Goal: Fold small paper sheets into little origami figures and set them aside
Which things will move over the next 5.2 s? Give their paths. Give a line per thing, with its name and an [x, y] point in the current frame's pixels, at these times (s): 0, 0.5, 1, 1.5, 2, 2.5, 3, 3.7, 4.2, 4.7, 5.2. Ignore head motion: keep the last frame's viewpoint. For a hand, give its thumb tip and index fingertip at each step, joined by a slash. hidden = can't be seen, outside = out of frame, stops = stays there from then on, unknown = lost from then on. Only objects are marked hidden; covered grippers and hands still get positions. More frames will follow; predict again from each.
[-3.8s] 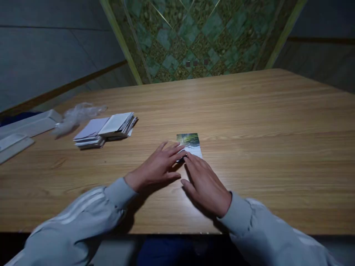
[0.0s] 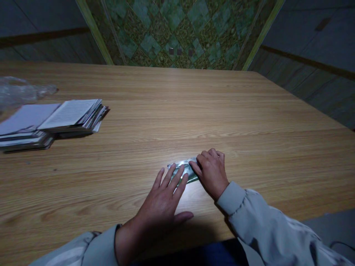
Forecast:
glossy green printed paper: [185, 171] [185, 171] [186, 176] [184, 194] [184, 187] [184, 165] stops
left hand: [190, 214]/[188, 177] [192, 224]/[192, 180] [185, 231]/[194, 187] [163, 247]/[181, 211] [176, 230]/[183, 203] [177, 177]/[180, 177] [181, 171]/[180, 170] [183, 167]/[181, 165] [185, 183]/[182, 177] [187, 198]/[186, 173] [188, 209]/[185, 174]
right hand: [191, 161]/[197, 166] [199, 168]/[195, 165] [197, 203]/[191, 188] [201, 217]/[192, 207] [184, 213]/[182, 197] [183, 177]/[187, 175] [183, 177]/[186, 179] [190, 177]/[188, 175] [191, 178]/[190, 176] [192, 174]/[193, 175] [192, 169]/[193, 169]

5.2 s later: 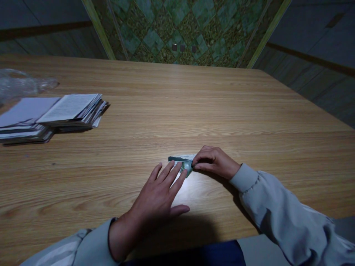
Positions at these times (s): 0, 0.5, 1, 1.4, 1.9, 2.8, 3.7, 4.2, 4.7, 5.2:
left hand: [187, 209]/[185, 173] [186, 214]/[185, 172] [190, 217]/[187, 176] [184, 216]/[186, 175] [189, 221]/[188, 175] [189, 217]/[187, 175] [184, 211]/[189, 173] [188, 217]/[188, 174] [192, 221]/[189, 173] [192, 222]/[188, 173]
right hand: [192, 168]/[193, 168] [187, 164]/[191, 162] [185, 164]/[191, 163] [187, 163]/[190, 158] [186, 162]/[188, 158] [186, 164]/[186, 166] [186, 165]/[191, 164] [195, 162]/[192, 160] [190, 160]/[188, 155] [184, 161]/[188, 164]

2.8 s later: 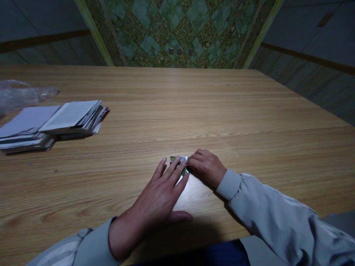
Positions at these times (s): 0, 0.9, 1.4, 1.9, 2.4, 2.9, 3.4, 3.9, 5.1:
left hand: [190, 219]/[188, 177] [186, 213]/[189, 175] [190, 219]/[189, 176] [194, 222]/[189, 175] [194, 224]/[189, 175] [194, 221]/[189, 173] [192, 216]/[189, 172] [185, 216]/[188, 173] [177, 173]/[178, 173]
right hand: [186, 166]/[186, 168] [186, 167]/[191, 166] [195, 163]/[192, 162] [190, 162]/[187, 157] [184, 163]/[188, 166] [185, 167]/[186, 169] [190, 168]/[185, 167] [201, 163]/[197, 162] [189, 166]/[193, 172]

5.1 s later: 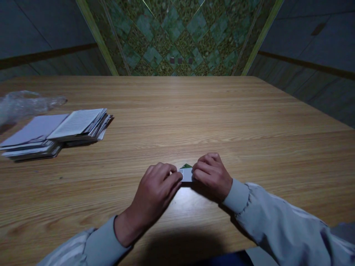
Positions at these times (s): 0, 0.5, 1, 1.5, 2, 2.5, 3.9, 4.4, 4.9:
left hand: [180, 179]/[180, 179] [184, 185]/[184, 184] [183, 184]/[183, 185] [182, 182]/[183, 184] [182, 180]/[182, 183] [179, 176]/[175, 180] [176, 180]/[172, 183] stops
right hand: [192, 172]/[196, 178] [190, 178]/[194, 181] [193, 184]/[192, 181] [198, 180]/[200, 181] [195, 173]/[201, 177] stops

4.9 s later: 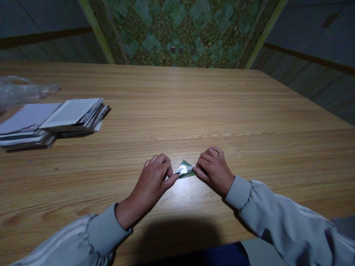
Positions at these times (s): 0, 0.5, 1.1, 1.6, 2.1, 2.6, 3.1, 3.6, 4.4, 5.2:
glossy green printed paper: [185, 170] [186, 170] [185, 170] [185, 170] [185, 170] [185, 170] [184, 171] [181, 158] [181, 162] [179, 165]
left hand: [175, 174]/[170, 177] [179, 174]/[187, 166] [175, 178]/[184, 174] [171, 179]/[181, 175] [169, 180]/[182, 174] [166, 187]/[177, 178] [163, 190]/[172, 180] [174, 167]/[179, 151] [179, 162]/[179, 165] [175, 160]/[177, 167]
right hand: [193, 167]/[200, 170] [192, 167]/[199, 170] [194, 167]/[200, 168] [195, 169]/[193, 170] [197, 178]/[190, 175] [195, 176]/[190, 175] [191, 171]/[191, 173] [188, 157]/[187, 162] [180, 160]/[184, 163] [183, 160]/[185, 164]

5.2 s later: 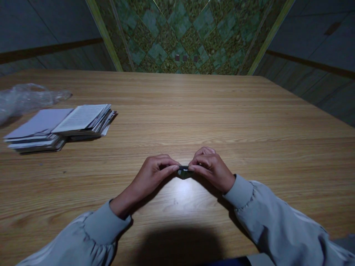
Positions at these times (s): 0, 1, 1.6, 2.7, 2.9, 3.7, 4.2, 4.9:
glossy green printed paper: [184, 171] [185, 175] [184, 172] [183, 157] [182, 157] [181, 158] [181, 158] [183, 160]
left hand: [179, 167]/[182, 173] [184, 169]/[184, 177] [178, 166]/[180, 172] [172, 153]/[170, 145] [186, 164]/[186, 159] [186, 163]/[186, 151] [184, 163]/[183, 149] [185, 166]/[184, 152]
right hand: [187, 167]/[190, 170] [185, 169]/[189, 172] [190, 165]/[192, 171] [191, 162]/[191, 165] [190, 162]/[189, 164] [180, 172]/[186, 167] [181, 169]/[187, 165] [188, 168]/[187, 163]

